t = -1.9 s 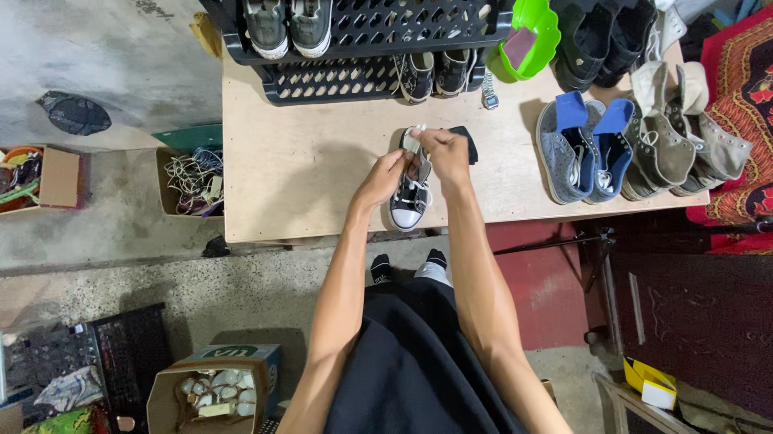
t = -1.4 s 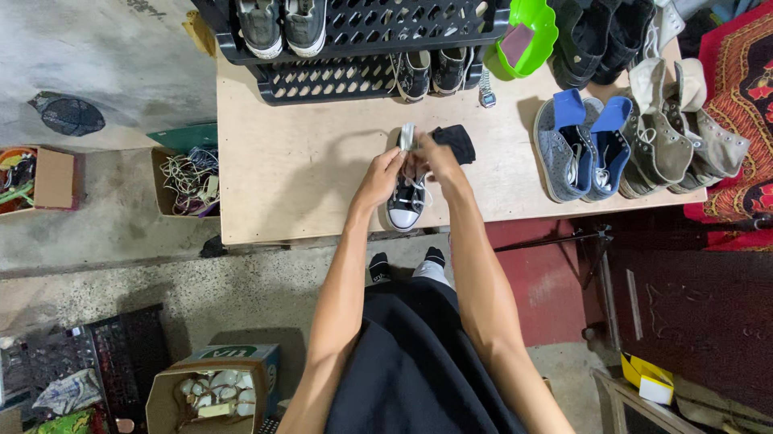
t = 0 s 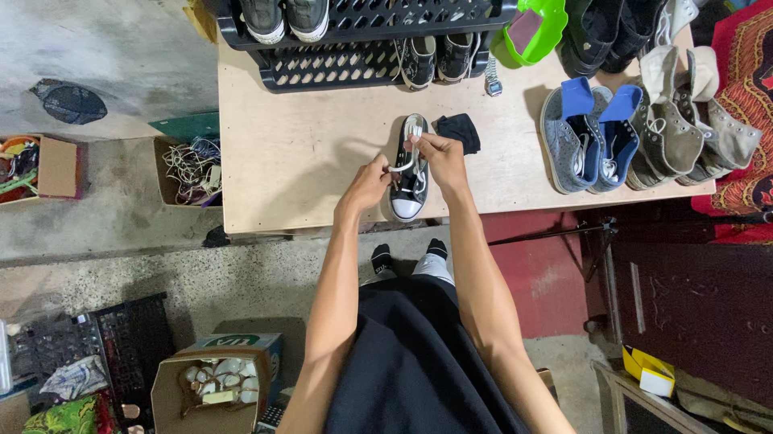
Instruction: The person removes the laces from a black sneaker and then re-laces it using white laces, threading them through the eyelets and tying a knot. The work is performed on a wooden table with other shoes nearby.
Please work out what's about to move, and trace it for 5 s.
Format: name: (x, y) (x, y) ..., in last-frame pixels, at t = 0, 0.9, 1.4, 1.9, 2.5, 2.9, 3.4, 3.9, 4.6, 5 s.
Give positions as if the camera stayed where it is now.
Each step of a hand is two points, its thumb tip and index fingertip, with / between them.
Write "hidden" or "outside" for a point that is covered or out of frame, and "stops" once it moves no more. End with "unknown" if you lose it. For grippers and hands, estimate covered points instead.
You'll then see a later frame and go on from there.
white shoelace: (408, 164) (411, 146) (413, 140) (411, 160) (414, 144) (415, 143) (378, 177) (391, 144) (363, 154) (360, 155)
left hand: (388, 176)/(387, 174) (389, 176)/(386, 177) (400, 190)/(397, 185) (389, 177)/(388, 175) (406, 181)/(405, 176) (420, 176)/(417, 172) (330, 113)/(291, 101) (393, 109)/(403, 110) (404, 118)/(417, 113) (411, 141)/(411, 132)
right hand: (413, 138)/(407, 141) (425, 118)/(417, 115) (421, 105)/(414, 102) (419, 117)/(411, 116) (420, 108)/(413, 106) (417, 114)/(410, 112) (506, 104)/(492, 101) (434, 147)/(424, 158) (408, 137)/(413, 123) (455, 139)/(454, 136)

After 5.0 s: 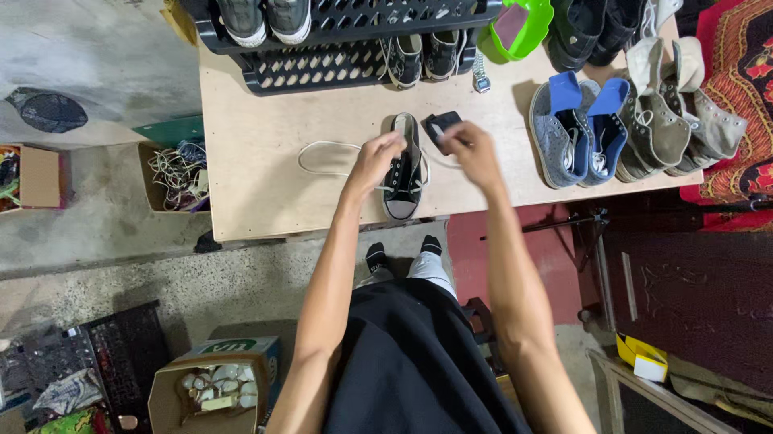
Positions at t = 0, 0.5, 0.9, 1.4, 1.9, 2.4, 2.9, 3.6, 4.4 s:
left hand: (401, 142)/(402, 133) (398, 178)/(392, 179) (386, 179)/(385, 176) (389, 181)/(388, 174) (327, 162)/(332, 157) (381, 187)/(385, 179) (315, 163)/(298, 149) (373, 178)/(373, 176) (383, 181)/(379, 180)
right hand: (446, 140)/(446, 137) (418, 171)/(416, 167) (405, 179)/(405, 175) (403, 182)/(402, 180) (410, 177)/(409, 170) (404, 176)/(401, 169) (429, 174)/(411, 163) (420, 182)/(413, 175) (408, 183)/(406, 183)

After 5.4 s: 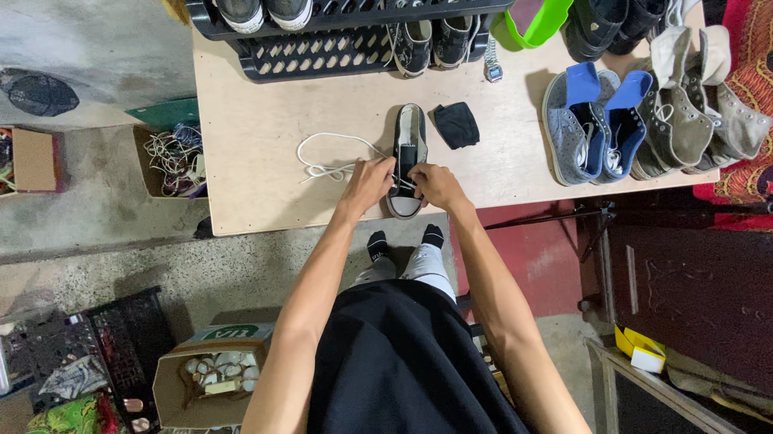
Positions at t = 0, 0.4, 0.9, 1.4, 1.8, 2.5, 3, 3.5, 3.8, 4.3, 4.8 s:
white shoelace: (344, 165) (342, 166) (343, 167) (352, 167) (353, 167) (356, 174) (343, 173) (373, 177) (371, 175) (347, 159) (358, 169)
black sneaker with white toe cap: (408, 162) (409, 163) (410, 163) (408, 161) (409, 163) (406, 163) (406, 179) (406, 174) (406, 174) (406, 174) (409, 162)
left hand: (388, 175)/(387, 172) (389, 181)/(387, 177) (379, 175)/(376, 168) (389, 179)/(389, 187) (386, 176)/(388, 181) (332, 165)/(335, 167) (287, 113)/(293, 116) (370, 193)/(373, 196) (360, 172)/(363, 155) (388, 138)/(392, 138) (405, 178)/(414, 171)
right hand: (416, 175)/(411, 177) (404, 181)/(404, 184) (416, 170)/(410, 169) (419, 172)/(413, 168) (421, 177)/(416, 169) (420, 168)/(416, 164) (396, 159)/(389, 155) (418, 134)/(404, 139) (413, 143)/(399, 150) (412, 155)/(414, 161) (422, 179)/(424, 179)

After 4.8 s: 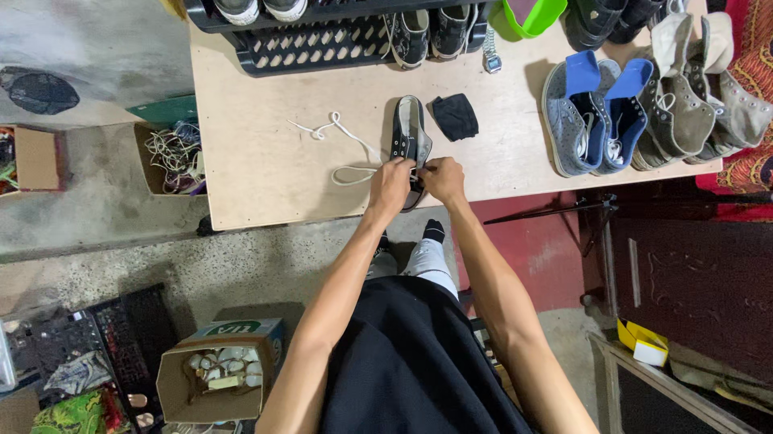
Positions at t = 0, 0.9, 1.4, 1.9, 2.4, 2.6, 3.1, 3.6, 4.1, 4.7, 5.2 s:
white shoelace: (358, 163) (362, 164) (407, 175) (399, 175) (397, 177) (397, 177) (401, 176) (399, 178) (400, 177) (400, 177) (386, 162)
left hand: (404, 171)/(413, 163) (405, 177)/(416, 150) (396, 178)/(409, 158) (377, 172)/(397, 156) (372, 178)/(392, 159) (371, 176)/(392, 158) (348, 179)/(358, 160) (385, 174)/(383, 171) (381, 173)/(380, 171) (383, 162)/(383, 137) (361, 151)/(360, 150)
right hand: (421, 172)/(424, 172) (425, 180)/(425, 178) (476, 133)/(471, 138) (430, 171)/(430, 169) (425, 179)/(421, 168) (425, 178)/(427, 175) (454, 175)/(454, 167) (415, 180)/(418, 174) (423, 175)/(429, 174) (436, 155)/(448, 168) (477, 134)/(481, 152)

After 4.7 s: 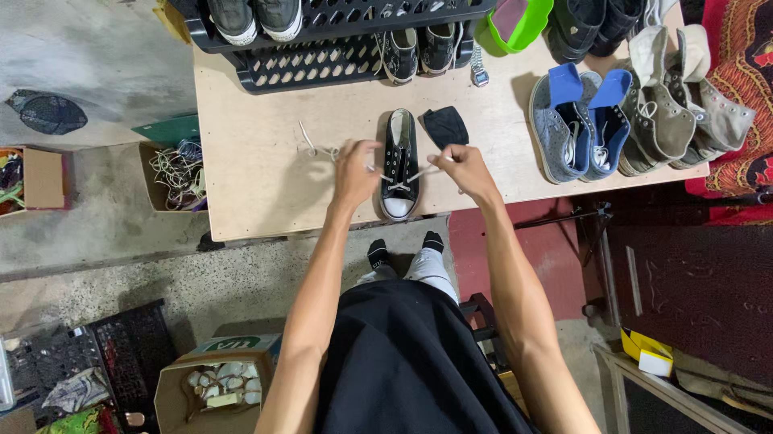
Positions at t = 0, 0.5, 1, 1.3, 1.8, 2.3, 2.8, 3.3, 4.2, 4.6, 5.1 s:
white shoelace: (397, 182) (384, 168) (405, 165) (405, 182) (396, 176) (395, 182) (395, 181) (348, 167) (351, 171) stops
left hand: (380, 168)/(380, 144) (359, 158)/(359, 157) (389, 156)/(392, 154) (394, 161)/(401, 143) (391, 175)/(387, 171) (386, 179)/(384, 171) (384, 177)/(388, 168) (270, 165)/(268, 156) (305, 171)/(306, 166) (386, 174)/(382, 181) (322, 167)/(323, 170)
right hand: (432, 160)/(444, 172) (471, 139)/(475, 156) (486, 126)/(491, 136) (450, 140)/(446, 133) (413, 170)/(413, 166) (402, 176)/(403, 172) (398, 176)/(397, 171) (409, 170)/(407, 163) (419, 172)/(403, 164) (416, 176)/(403, 168) (414, 178)/(405, 168)

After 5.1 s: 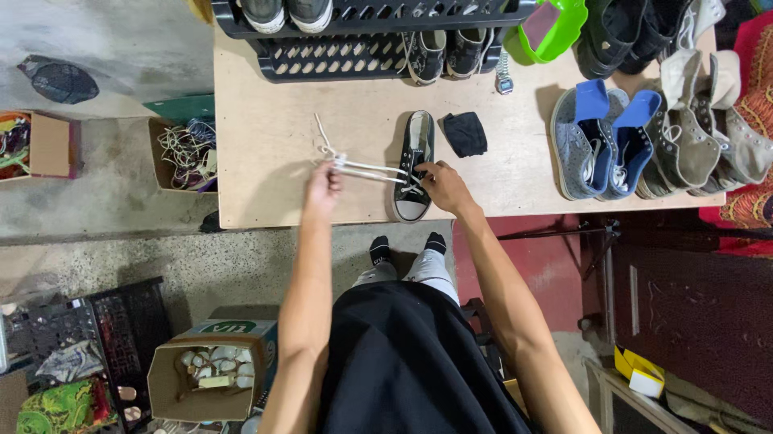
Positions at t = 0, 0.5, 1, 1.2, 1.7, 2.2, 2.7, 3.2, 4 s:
white shoelace: (366, 170) (344, 167) (352, 154) (346, 156) (329, 161) (341, 170) (363, 175) (373, 178) (361, 167)
left hand: (332, 161)/(333, 164) (265, 144)/(269, 144) (298, 103)/(307, 110) (274, 112)/(280, 117) (272, 133)/(278, 136) (372, 187)/(372, 184) (355, 185)/(362, 185) (362, 152)/(370, 136) (393, 161)/(397, 158)
right hand: (426, 180)/(418, 169) (422, 175)/(416, 166) (403, 186)/(404, 181) (404, 187)/(405, 183) (377, 188)/(382, 184) (353, 163)/(354, 165) (393, 125)/(394, 138) (392, 146)/(391, 156) (420, 169)/(430, 172)

